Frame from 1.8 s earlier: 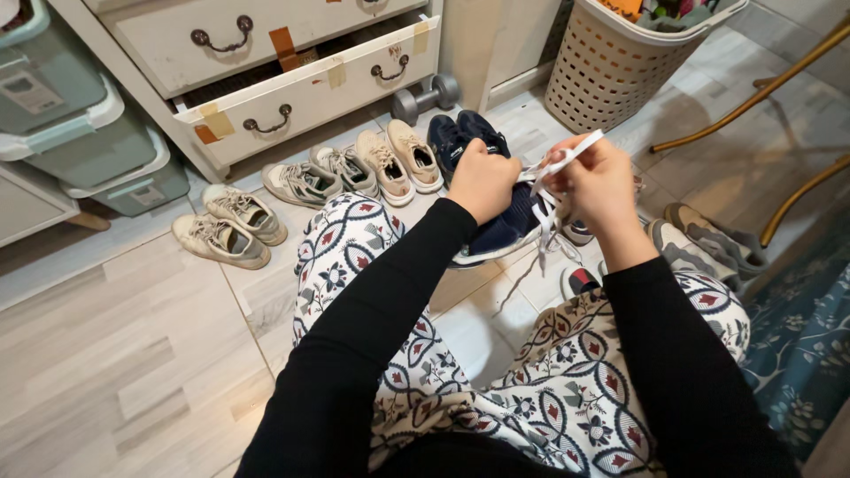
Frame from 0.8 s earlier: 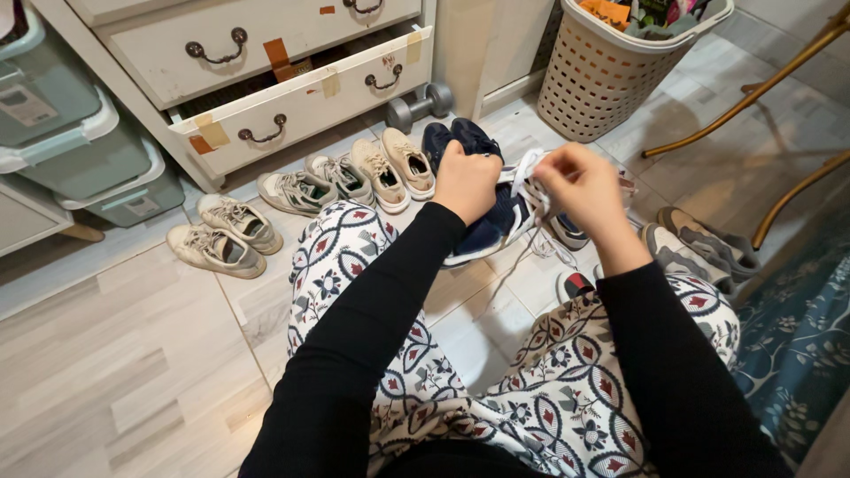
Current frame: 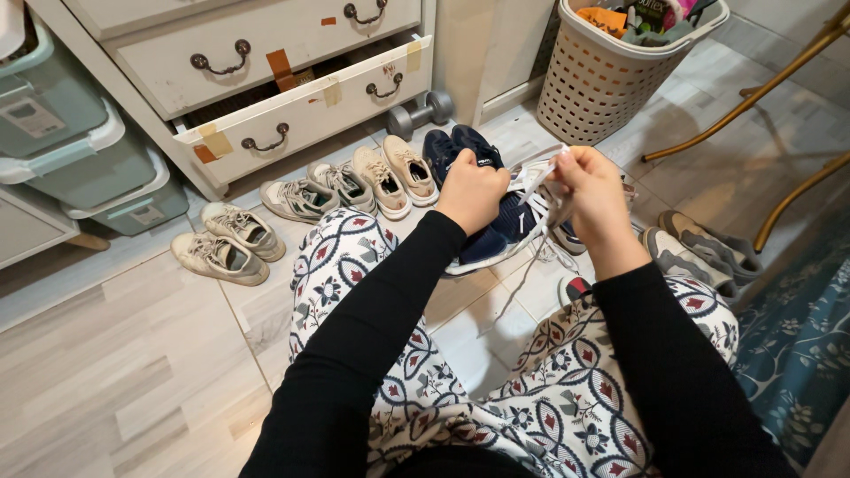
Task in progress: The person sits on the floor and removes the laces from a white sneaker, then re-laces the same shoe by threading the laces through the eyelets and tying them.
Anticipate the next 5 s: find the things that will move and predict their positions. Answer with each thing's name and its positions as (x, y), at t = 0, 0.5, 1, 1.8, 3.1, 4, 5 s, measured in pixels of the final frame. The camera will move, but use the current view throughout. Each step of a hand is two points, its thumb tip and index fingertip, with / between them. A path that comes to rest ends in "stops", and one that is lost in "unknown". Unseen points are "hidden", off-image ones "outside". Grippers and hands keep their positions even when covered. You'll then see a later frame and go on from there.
white sneaker with navy lining: (514, 219) (519, 227) (525, 233) (514, 224) (509, 198) (508, 199) (503, 182)
white shoelace: (538, 190) (532, 191) (543, 199) (532, 211) (515, 192) (509, 189) (508, 172)
left hand: (492, 190)/(493, 191) (504, 197)/(504, 198) (502, 207)/(503, 208) (495, 192)/(496, 191) (484, 172)/(494, 161) (484, 182)/(486, 175) (475, 168)/(472, 173)
right hand: (562, 152)/(556, 160) (552, 156)/(548, 158) (590, 145)/(594, 139) (537, 197)/(526, 189) (518, 194)/(520, 192) (512, 194)/(519, 194) (527, 187)/(523, 192)

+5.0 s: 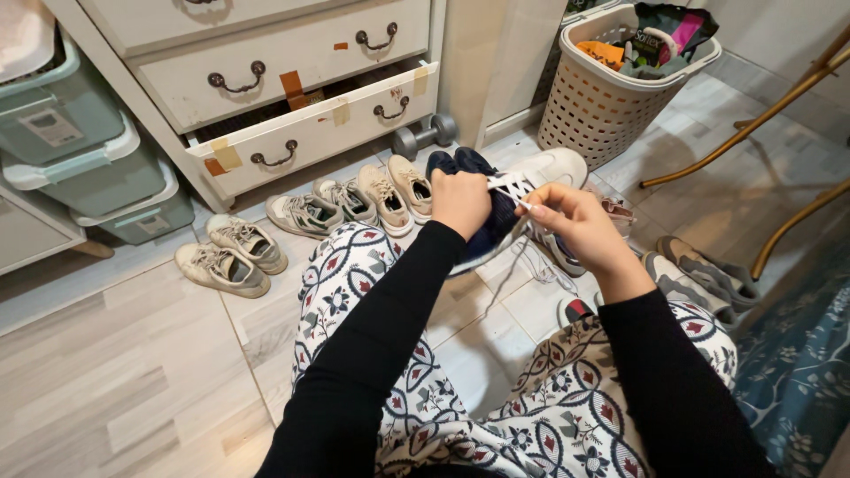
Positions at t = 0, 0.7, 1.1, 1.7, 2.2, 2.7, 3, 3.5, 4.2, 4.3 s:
white sneaker with navy lining: (507, 203) (517, 222) (512, 211) (513, 214) (513, 229) (508, 209) (510, 217) (515, 228) (513, 213) (511, 210)
white shoelace: (514, 194) (520, 204) (517, 194) (516, 203) (517, 208) (521, 197) (521, 208) (519, 224) (532, 201) (534, 201)
left hand: (481, 189)/(478, 194) (501, 205)/(498, 213) (492, 194)/(488, 200) (489, 203)/(487, 207) (503, 211)/(497, 217) (480, 193)/(479, 196) (488, 203)/(486, 207) (505, 210)/(502, 215) (487, 199)/(486, 202) (482, 196)/(482, 199)
right hand: (532, 208)/(527, 213) (521, 210)/(527, 209) (523, 210)/(530, 211) (528, 203)/(533, 206) (517, 215)/(525, 218) (533, 222)/(539, 224) (532, 205)/(543, 214) (521, 217)/(528, 222) (549, 218)/(560, 221) (554, 214)/(569, 219)

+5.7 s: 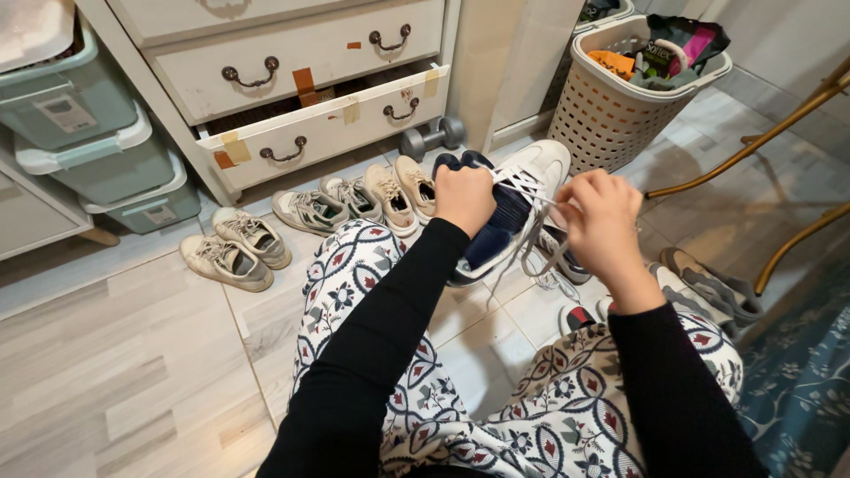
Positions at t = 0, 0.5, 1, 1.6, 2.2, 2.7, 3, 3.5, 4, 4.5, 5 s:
white sneaker with navy lining: (513, 204) (521, 221) (514, 216) (499, 198) (507, 185) (512, 188) (516, 198) (516, 217) (516, 230) (516, 218) (515, 222)
white shoelace: (531, 194) (527, 206) (517, 200) (517, 196) (516, 184) (527, 189) (530, 198) (526, 203) (522, 212) (535, 207) (528, 208)
left hand: (482, 190)/(481, 193) (506, 211)/(501, 211) (492, 200)/(490, 204) (470, 184)/(470, 184) (470, 181)/(470, 175) (472, 177)/(474, 176) (481, 184)/(481, 189) (494, 201)/(492, 207) (502, 218)/(496, 224) (490, 197)/(488, 201) (492, 202)/(489, 206)
right hand: (562, 207)/(561, 203) (524, 223)/(533, 210) (522, 225)/(523, 223) (532, 219)/(534, 215) (520, 215)/(538, 207) (563, 192)/(565, 194) (545, 202)/(551, 199) (531, 223)/(534, 222) (531, 220)/(538, 220) (556, 189)/(554, 189) (526, 230)/(540, 226)

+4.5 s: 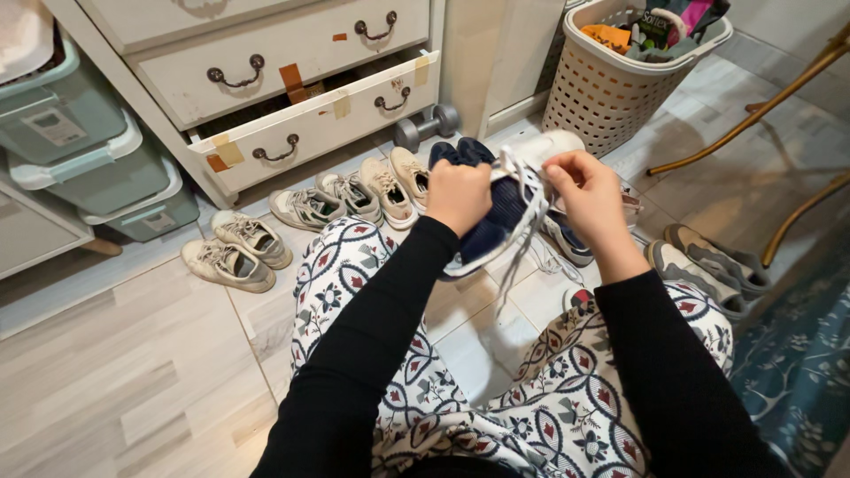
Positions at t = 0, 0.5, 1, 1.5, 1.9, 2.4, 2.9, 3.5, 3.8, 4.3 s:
white sneaker with navy lining: (510, 202) (510, 205) (519, 228) (528, 228) (497, 207) (514, 205) (510, 210) (525, 224) (527, 212) (519, 218)
white shoelace: (529, 189) (522, 191) (530, 185) (560, 190) (517, 189) (521, 181) (521, 176) (533, 187) (529, 168) (524, 195)
left hand: (483, 181)/(481, 185) (485, 186)/(483, 191) (501, 207)/(496, 210) (510, 201)/(504, 207) (480, 169)/(479, 164) (497, 182)/(496, 177) (499, 187)/(496, 185) (510, 202)/(507, 200) (509, 187)/(510, 189) (506, 195)/(509, 192)
right hand: (549, 169)/(547, 169) (521, 214)/(535, 208) (539, 187)/(544, 189) (577, 160)/(575, 163) (522, 206)/(526, 193) (514, 219)/(521, 217) (514, 212)/(520, 210) (544, 172)/(553, 173) (548, 158)/(558, 165) (525, 233)/(525, 223)

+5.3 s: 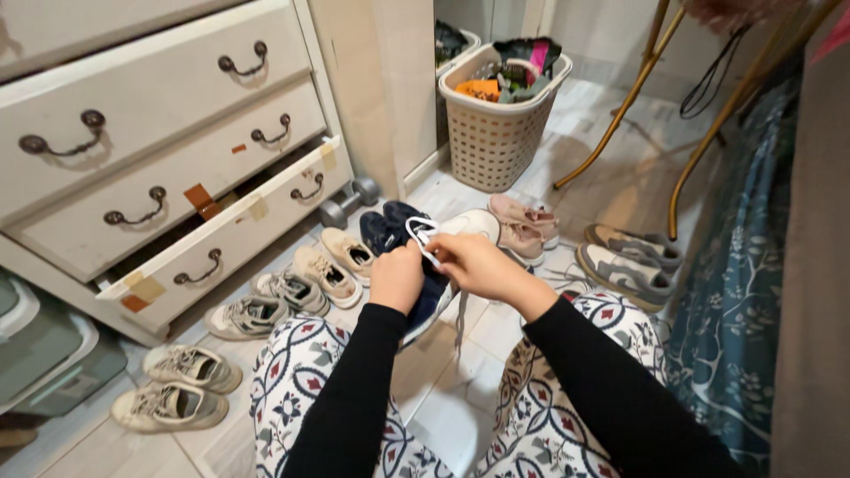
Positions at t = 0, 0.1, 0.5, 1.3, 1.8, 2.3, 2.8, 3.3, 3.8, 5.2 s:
white sneaker with navy lining: (437, 266) (436, 264) (437, 275) (428, 267) (429, 273) (438, 293) (468, 311) (413, 232) (408, 221) (443, 207)
white shoelace: (424, 239) (425, 237) (422, 239) (408, 254) (413, 252) (404, 265) (420, 267) (399, 230) (389, 225) (438, 193)
left hand: (413, 257)/(412, 256) (413, 256)/(412, 256) (419, 257)/(420, 255) (403, 262)/(403, 260) (410, 264)/(411, 268) (416, 281)/(411, 282) (458, 281)/(462, 283) (392, 255)/(373, 234) (382, 240)/(370, 213) (458, 225)/(458, 222)
right hand: (439, 269)/(428, 252) (442, 268)/(432, 257) (436, 248)/(435, 241) (434, 280)/(436, 272) (432, 278)/(439, 268) (431, 261)/(429, 259) (421, 260)/(420, 254) (414, 274)/(421, 216) (440, 244)/(443, 194) (474, 217)/(477, 187)

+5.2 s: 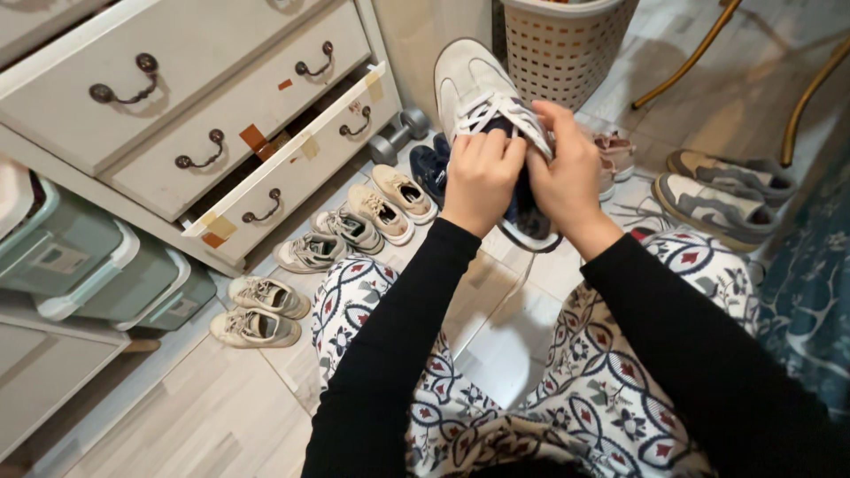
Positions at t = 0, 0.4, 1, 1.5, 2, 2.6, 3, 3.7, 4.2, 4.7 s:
white sneaker with navy lining: (498, 133) (520, 140) (474, 155) (479, 170) (495, 154) (495, 153) (526, 127) (496, 126) (499, 133) (484, 150)
white shoelace: (491, 117) (511, 124) (474, 137) (465, 148) (478, 138) (481, 137) (502, 108) (486, 112) (489, 121) (496, 136)
left hand: (514, 154)/(515, 151) (514, 191)/(513, 195) (486, 160)/(482, 151) (482, 170)/(482, 161) (483, 185)/(483, 187) (497, 199)/(495, 199) (507, 212)/(504, 212) (462, 157)/(454, 140) (472, 171)/(456, 154) (453, 170)/(451, 151)
right hand: (535, 144)/(539, 106) (549, 133)/(553, 112) (509, 173)/(500, 139) (505, 175)/(498, 148) (522, 148)/(523, 128) (524, 146)/(518, 120) (558, 121)/(569, 96) (529, 151)/(538, 102) (524, 163)/(538, 115) (499, 153)/(501, 143)

